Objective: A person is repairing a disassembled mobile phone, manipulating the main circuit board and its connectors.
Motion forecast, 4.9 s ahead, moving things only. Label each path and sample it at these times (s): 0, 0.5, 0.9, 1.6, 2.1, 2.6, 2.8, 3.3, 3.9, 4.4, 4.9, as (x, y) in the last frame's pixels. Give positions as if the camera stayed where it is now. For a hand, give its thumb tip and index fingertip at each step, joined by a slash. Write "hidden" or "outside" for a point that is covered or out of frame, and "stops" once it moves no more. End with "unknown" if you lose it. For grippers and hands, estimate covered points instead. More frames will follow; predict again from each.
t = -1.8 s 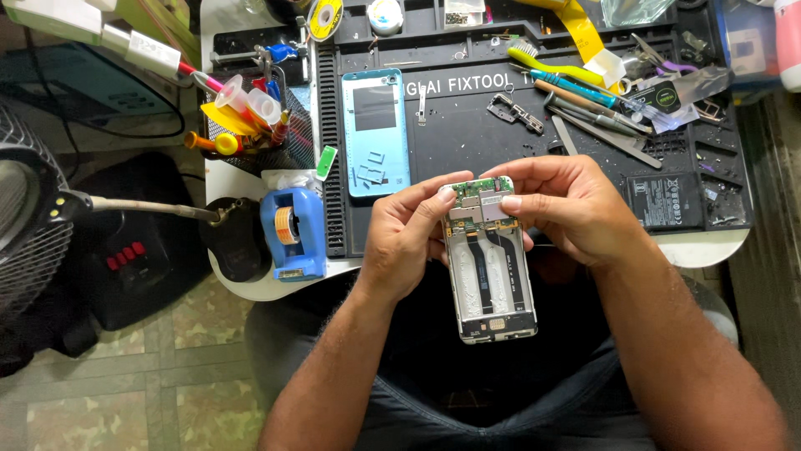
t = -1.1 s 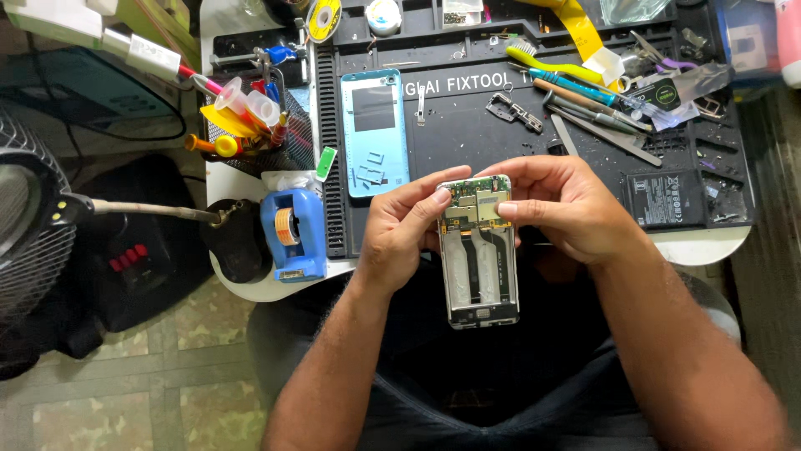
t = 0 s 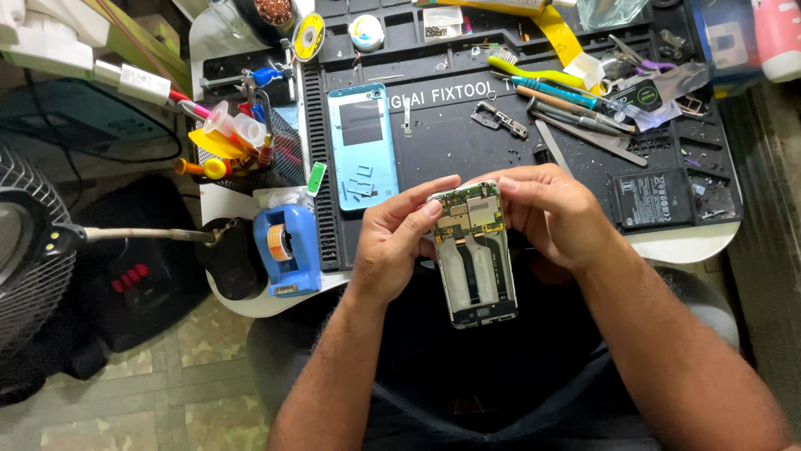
left hand: (437, 206)/(452, 176) (439, 206)/(452, 176) (439, 207)/(452, 176) (436, 204)/(452, 176) (435, 204)/(453, 176) (437, 204)/(449, 168) (457, 221)/(447, 166) (442, 207)/(444, 169) (434, 212)/(468, 192) (451, 223)/(476, 204) (457, 223)/(482, 212)
right hand: (502, 183)/(460, 185) (503, 183)/(462, 188) (503, 182)/(463, 187) (522, 163)/(460, 190) (521, 167)/(460, 189) (490, 196)/(459, 189) (486, 191)/(464, 182) (490, 193)/(485, 168) (495, 201)/(503, 167) (495, 199)/(503, 193) (496, 201)/(501, 195)

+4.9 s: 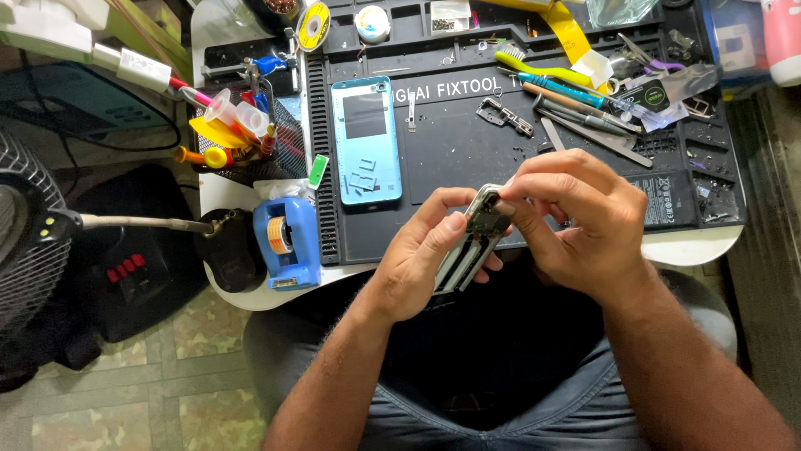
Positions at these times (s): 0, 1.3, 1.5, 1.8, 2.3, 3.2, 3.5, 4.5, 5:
opened phone with exposed circuit board: (471, 241) (465, 248) (460, 254) (459, 256) (457, 261) stops
left hand: (462, 220)/(486, 210) (461, 214)/(485, 210) (463, 212)/(486, 209) (462, 212)/(486, 211) (460, 210)/(482, 221) (456, 205)/(477, 217) (454, 204)/(474, 221) (459, 210)/(476, 229) (460, 210)/(472, 234)
right hand: (502, 199)/(508, 193) (488, 214)/(492, 206) (485, 209)/(483, 205) (482, 214)/(483, 210) (483, 220)/(473, 219) (501, 204)/(467, 211) (494, 211)/(465, 211) (477, 218)/(484, 207) (492, 214)/(475, 217)

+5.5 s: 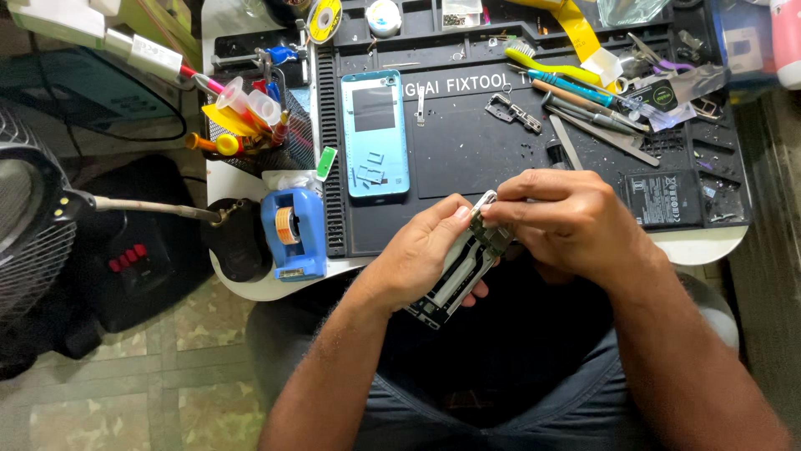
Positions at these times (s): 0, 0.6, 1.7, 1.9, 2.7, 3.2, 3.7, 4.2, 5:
opened phone with exposed circuit board: (463, 261) (467, 265) (470, 262) (472, 256) (478, 231) (486, 224) (484, 227) (483, 233) (500, 258)
left hand: (471, 208)/(484, 233) (481, 217)/(491, 240) (479, 215)/(491, 235) (474, 212)/(488, 230) (468, 209)/(487, 209) (473, 216)/(494, 205) (472, 217)/(496, 209) (472, 214)/(495, 210) (478, 217)/(507, 223)
right hand: (500, 210)/(488, 217) (505, 206)/(502, 217) (508, 210)/(497, 214) (509, 204)/(513, 200) (492, 209)/(492, 195) (498, 207)/(504, 198) (498, 208)/(504, 203) (498, 212)/(509, 211) (511, 199)/(524, 186)

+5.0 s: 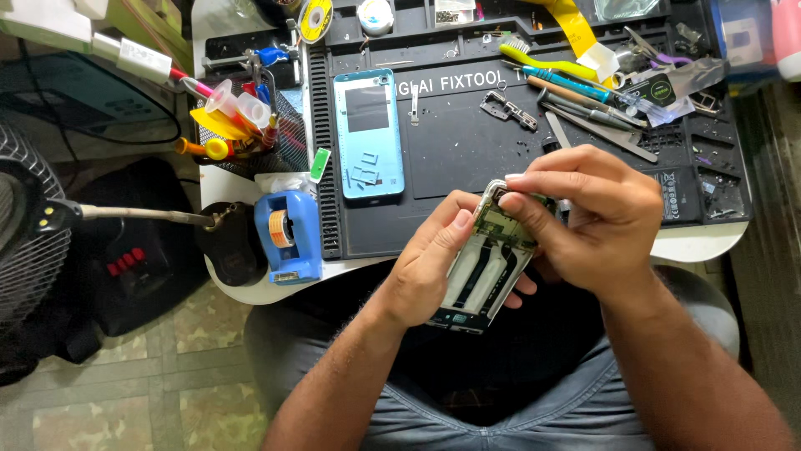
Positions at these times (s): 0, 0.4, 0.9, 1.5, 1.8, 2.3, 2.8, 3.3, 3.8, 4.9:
opened phone with exposed circuit board: (492, 257) (488, 258) (479, 241) (481, 243) (481, 245) (477, 242) (473, 238) (472, 230) (472, 226) (496, 226)
left hand: (469, 215)/(499, 222) (463, 209)/(492, 220) (431, 206)/(474, 196) (432, 215)/(475, 196) (428, 213)/(472, 200) (425, 218)/(461, 203) (427, 228)/(463, 201) (429, 237)/(458, 206) (435, 247)/(461, 207) (457, 257)/(490, 221)
right hand: (502, 197)/(515, 184) (535, 181)/(528, 172) (515, 206)/(523, 156) (501, 233)/(505, 171) (491, 233)/(507, 187) (487, 235)/(511, 181) (521, 206)/(534, 179) (513, 206)/(524, 178) (502, 215)/(513, 182) (531, 196)/(543, 195)

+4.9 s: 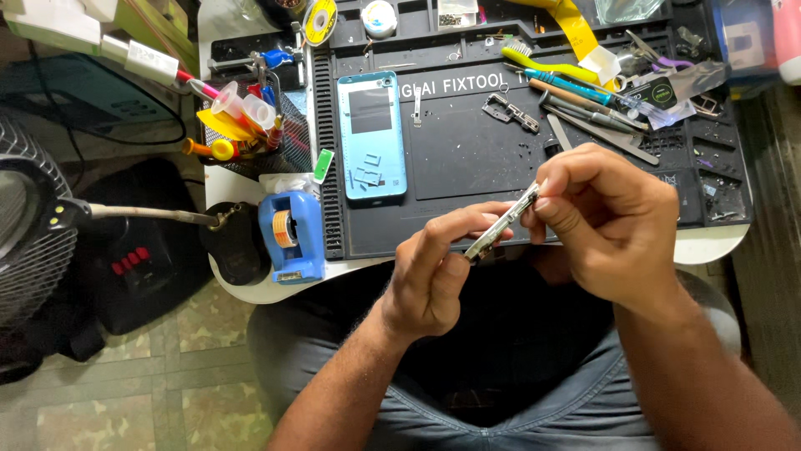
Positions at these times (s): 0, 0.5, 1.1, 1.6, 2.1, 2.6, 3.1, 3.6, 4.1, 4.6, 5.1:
opened phone with exposed circuit board: (498, 227) (496, 225) (496, 226) (487, 240) (484, 238) (491, 246) (487, 244) (489, 233) (498, 229) (498, 230) (489, 232)
left hand: (459, 257)/(492, 222) (458, 246)/(489, 221) (458, 237)/(487, 211) (450, 212)/(483, 199) (440, 206)/(479, 197) (450, 215)/(486, 205) (449, 213)/(481, 203) (458, 230)/(486, 202) (468, 243)/(497, 216) (472, 242)/(499, 217) (454, 241)/(484, 214)
right hand: (533, 198)/(545, 197) (534, 196)/(547, 194) (529, 197)/(550, 193) (549, 220)/(534, 175) (533, 213)/(535, 161) (517, 218)/(533, 170) (510, 213)/(529, 161) (511, 220)/(525, 192) (527, 213)/(533, 206) (527, 201)/(531, 211) (521, 205)/(539, 203)

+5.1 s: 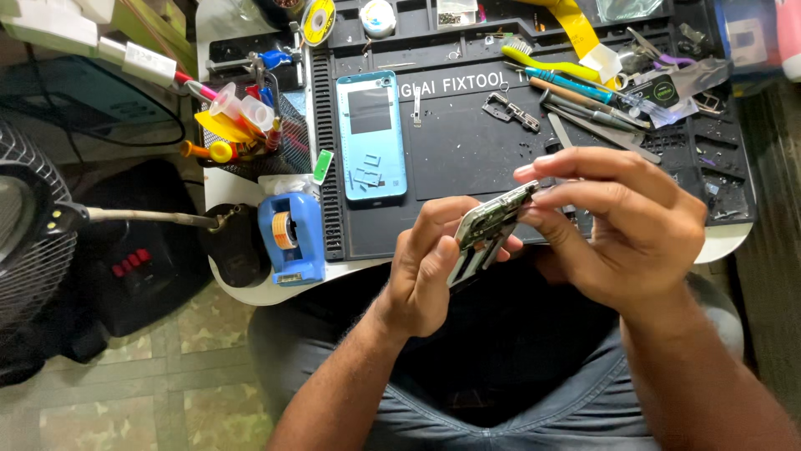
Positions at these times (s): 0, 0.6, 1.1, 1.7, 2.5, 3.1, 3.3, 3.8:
opened phone with exposed circuit board: (488, 231) (499, 227) (502, 233) (470, 218) (450, 236) (434, 236) (437, 237) (451, 235)
curved metal tweezers: (563, 139) (563, 139) (563, 139) (565, 142) (601, 160) (559, 164) (539, 185) (534, 167)
left hand: (453, 240)/(483, 213) (457, 253)/(490, 221) (463, 266)/(493, 233) (451, 278)/(464, 167) (453, 200)/(484, 194) (437, 188)/(448, 169) (442, 192)/(444, 158) (451, 196)/(447, 157)
right hand: (521, 203)/(539, 201) (529, 211)/(533, 207) (533, 227)/(531, 220) (564, 147)/(572, 132) (594, 150)/(575, 134) (579, 161)/(552, 161) (629, 179)/(528, 173) (548, 183)/(540, 145)

